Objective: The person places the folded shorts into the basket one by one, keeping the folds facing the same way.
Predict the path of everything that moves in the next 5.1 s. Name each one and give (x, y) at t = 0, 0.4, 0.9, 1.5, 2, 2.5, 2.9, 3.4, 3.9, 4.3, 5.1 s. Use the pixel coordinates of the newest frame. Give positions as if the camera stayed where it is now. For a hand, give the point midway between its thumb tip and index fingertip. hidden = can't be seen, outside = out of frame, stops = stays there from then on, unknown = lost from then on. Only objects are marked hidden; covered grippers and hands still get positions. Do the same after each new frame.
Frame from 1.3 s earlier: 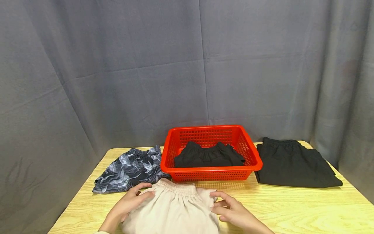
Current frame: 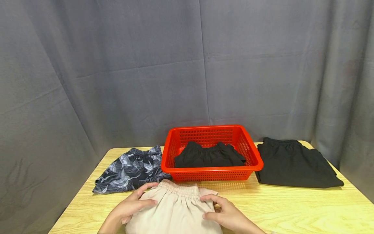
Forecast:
beige folded shorts: (175, 211) (176, 211) (178, 211) (179, 210) (181, 210) (183, 207) (185, 204) (189, 198) (192, 190) (193, 187) (198, 179)
left hand: (161, 188) (161, 192) (163, 192) (163, 192) (165, 191) (164, 187) (164, 183) (166, 175) (166, 168) (167, 165) (170, 159)
right hand: (201, 202) (203, 205) (205, 204) (207, 202) (209, 200) (211, 197) (213, 193) (217, 186) (218, 174) (220, 172) (224, 165)

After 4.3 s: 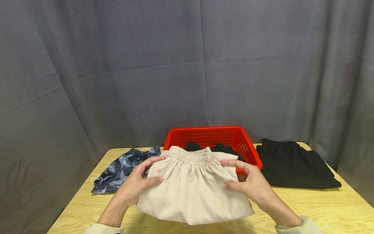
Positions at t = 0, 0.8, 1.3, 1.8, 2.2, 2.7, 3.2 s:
beige folded shorts: (193, 187) (198, 179) (200, 172) (202, 169) (204, 165) (206, 162) (207, 157)
left hand: (167, 165) (170, 159) (171, 154) (173, 152) (175, 150) (177, 147) (178, 142)
right hand: (220, 172) (224, 165) (225, 159) (227, 156) (229, 153) (232, 150) (233, 145)

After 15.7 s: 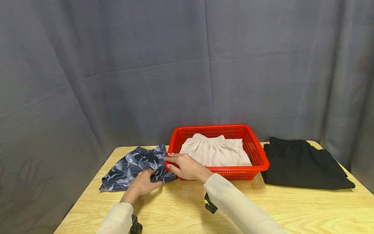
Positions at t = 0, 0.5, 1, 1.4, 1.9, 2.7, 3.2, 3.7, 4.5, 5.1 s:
dark leaf-patterned shorts: (139, 168) (139, 168) (139, 168) (139, 171) (138, 174) (137, 181) (138, 190) (140, 198) (142, 202) (142, 203)
left hand: (161, 174) (157, 175) (154, 176) (155, 179) (153, 184) (152, 191) (152, 202) (161, 216) (157, 216) (157, 195)

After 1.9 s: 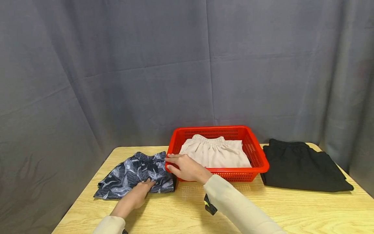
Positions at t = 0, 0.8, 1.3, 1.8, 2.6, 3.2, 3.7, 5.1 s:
dark leaf-patterned shorts: (137, 175) (136, 182) (137, 191) (139, 199) (141, 203) stops
left hand: (152, 185) (151, 192) (151, 203) (160, 217) (156, 217) (156, 196) (149, 178) (116, 177)
right hand: (168, 160) (168, 160) (168, 160) (169, 160) (168, 160) (169, 159) (177, 153) (187, 180)

